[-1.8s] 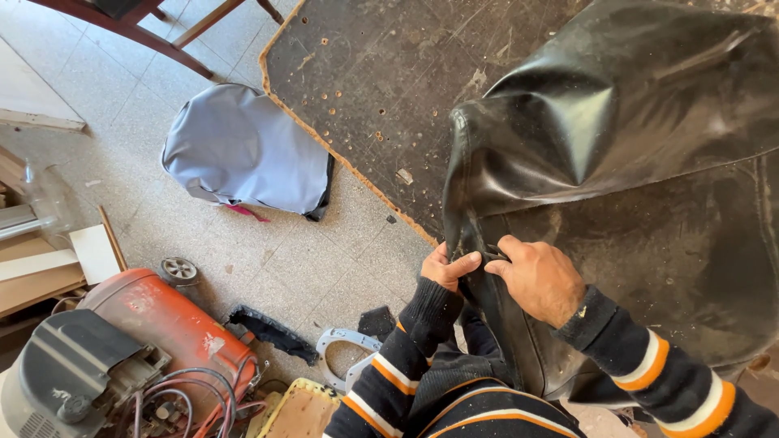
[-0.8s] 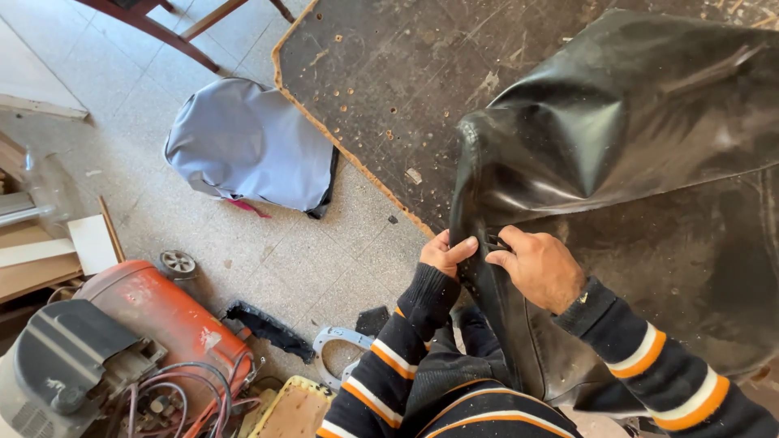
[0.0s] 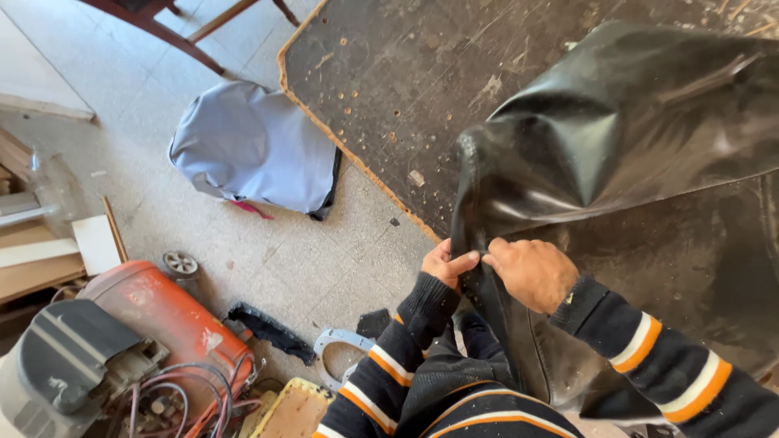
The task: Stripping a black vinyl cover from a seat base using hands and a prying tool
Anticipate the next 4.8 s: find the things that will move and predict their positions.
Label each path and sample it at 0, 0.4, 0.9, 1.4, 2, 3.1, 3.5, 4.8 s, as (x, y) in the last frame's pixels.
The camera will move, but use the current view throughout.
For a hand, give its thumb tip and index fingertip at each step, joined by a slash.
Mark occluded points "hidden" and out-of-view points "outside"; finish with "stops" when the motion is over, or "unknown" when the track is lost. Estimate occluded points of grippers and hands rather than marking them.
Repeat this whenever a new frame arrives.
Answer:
left hand: (479, 255)/(470, 247) (468, 228)/(467, 229) (469, 229)/(468, 229) (470, 233)/(468, 232) stops
right hand: (487, 259)/(502, 258) (486, 251)/(501, 244) (484, 249)/(503, 243) (483, 249)/(500, 239) (483, 251)/(503, 241) (486, 254)/(505, 249) (485, 256)/(504, 249) (482, 255)/(499, 249)

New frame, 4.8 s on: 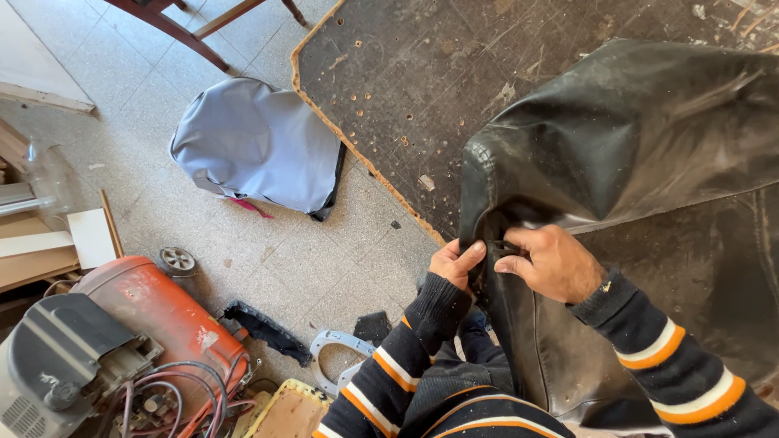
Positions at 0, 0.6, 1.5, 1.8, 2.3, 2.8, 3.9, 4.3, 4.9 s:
black vinyl seat cover: (635, 224) (649, 229) (673, 222) (652, 197) (644, 181) (647, 171) (641, 177) (640, 169) (640, 167)
small black snipping tool: (511, 248) (536, 251) (577, 256) (544, 128) (511, 181) (505, 180) (502, 166) stops
left hand: (486, 241)/(482, 241) (479, 227)/(473, 223) (478, 182)/(481, 188) (480, 167)/(472, 179) (479, 182)/(480, 188) (478, 178)/(479, 186) (481, 182)/(479, 189) (475, 164)/(474, 173) (475, 165)/(475, 176)
right hand: (495, 261)/(512, 256) (500, 311)/(524, 315) (569, 264)/(564, 258) (537, 133)/(539, 153) (500, 190)/(508, 185) (496, 189)/(508, 185) (488, 187)/(501, 187) (491, 170)/(504, 165) (490, 169)/(503, 164)

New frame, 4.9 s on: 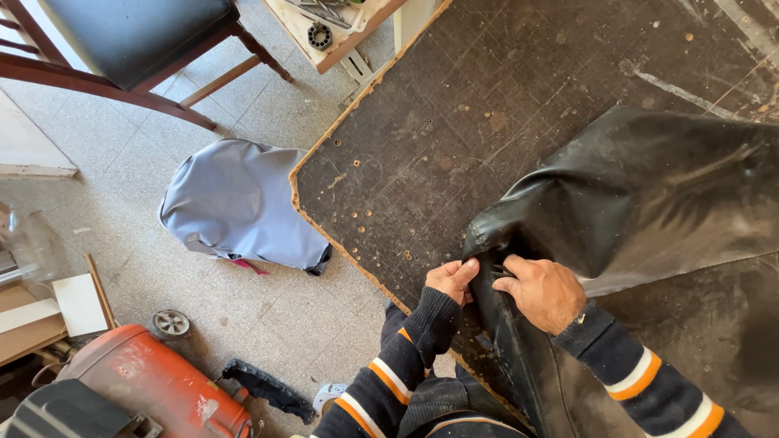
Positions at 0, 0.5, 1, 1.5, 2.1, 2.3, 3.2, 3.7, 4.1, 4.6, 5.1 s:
small black snipping tool: (504, 271) (495, 272) (513, 256) (515, 248) (506, 264) (504, 263) (500, 264) (505, 252) (503, 217) (507, 263) (503, 258)
left hand: (478, 263)/(478, 272) (479, 265)/(479, 275) (480, 249)/(480, 254) (485, 250)/(482, 267) (480, 252)/(478, 268) (482, 251)/(483, 267) (482, 258)/(481, 271) (483, 248)/(473, 240) (486, 251)/(486, 260) stops
right hand: (495, 281)/(507, 271) (491, 284)/(499, 274) (504, 264)/(508, 258) (502, 254)/(508, 252) (496, 274)/(508, 267) (496, 275)/(508, 264) (494, 277)/(502, 265) (495, 266)/(503, 261) (493, 222)/(494, 233) (496, 272)/(510, 266) (496, 269)/(509, 263)

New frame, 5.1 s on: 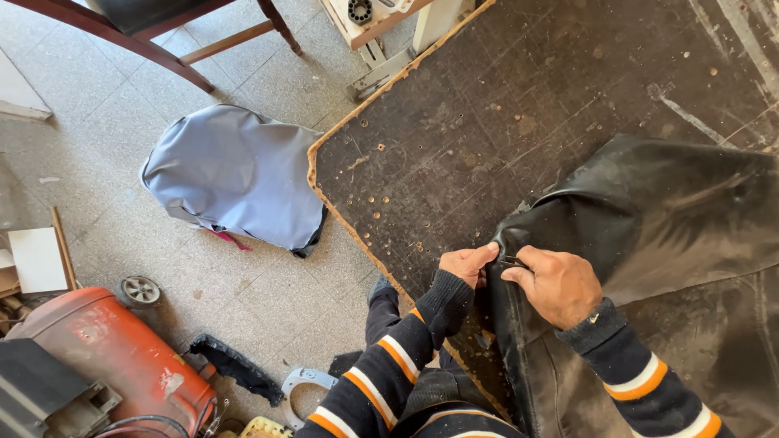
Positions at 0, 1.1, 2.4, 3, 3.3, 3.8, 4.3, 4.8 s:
black vinyl seat cover: (648, 293) (650, 290) (697, 331) (707, 359) (687, 375) (600, 300) (596, 293) (587, 284)
small black snipping tool: (516, 262) (511, 259) (556, 316) (665, 399) (706, 412) (495, 261) (486, 324) (493, 311)
left hand: (498, 250)/(491, 261) (495, 251)/(492, 264) (542, 300)/(561, 294) (599, 360)/(618, 335) (571, 363)/(590, 323) (464, 338)/(474, 303) (468, 334)/(480, 304) (459, 309)/(477, 295)
right hand: (508, 272)/(521, 267) (502, 269)/(517, 262) (533, 312)/(552, 309) (617, 375)/(623, 366) (656, 388)/(663, 357) (482, 256)/(494, 262) (485, 339)/(512, 330) (492, 325)/(522, 315)

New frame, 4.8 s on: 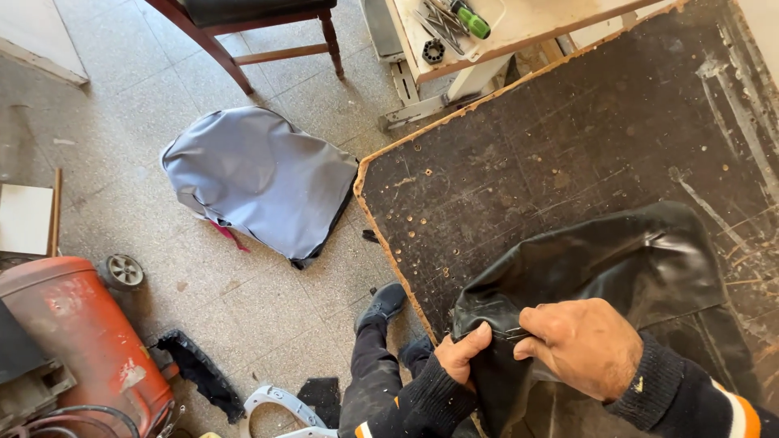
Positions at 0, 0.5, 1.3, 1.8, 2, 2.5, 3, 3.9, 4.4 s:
black vinyl seat cover: (615, 319) (613, 318) (615, 318) (615, 313) (613, 312) (638, 326) (750, 421) (731, 434) (724, 434)
small black snipping tool: (519, 333) (519, 338) (523, 337) (518, 337) (511, 345) (598, 384) outside outside (666, 410)
left hand: (487, 326)/(503, 317) (492, 327)/(505, 320) (496, 326)/(507, 319) (498, 325)/(506, 320) (501, 325)/(504, 322) (539, 328)/(544, 322) (628, 374)/(638, 369) (621, 389)/(626, 367) (625, 415)/(616, 381)
right hand: (515, 347)/(547, 341) (516, 350)/(545, 343) (515, 354)/(553, 340) (515, 352)/(544, 338) (513, 357)/(529, 342) (580, 387)/(577, 380) (653, 436)/(667, 432) (645, 425)/(670, 427) (663, 415)/(680, 406)

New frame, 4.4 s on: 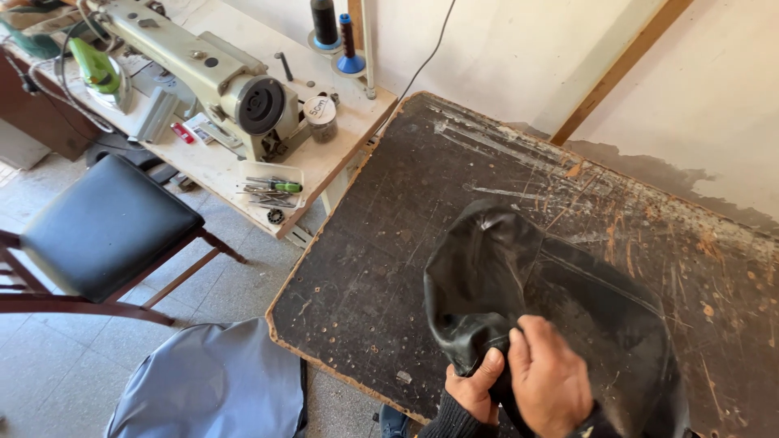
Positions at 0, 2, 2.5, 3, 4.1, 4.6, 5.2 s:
black vinyl seat cover: (554, 319) hidden (494, 304) (542, 306) (538, 303) stops
small black snipping tool: (516, 330) hidden (521, 341) (529, 347) (520, 342) (506, 327) (523, 347)

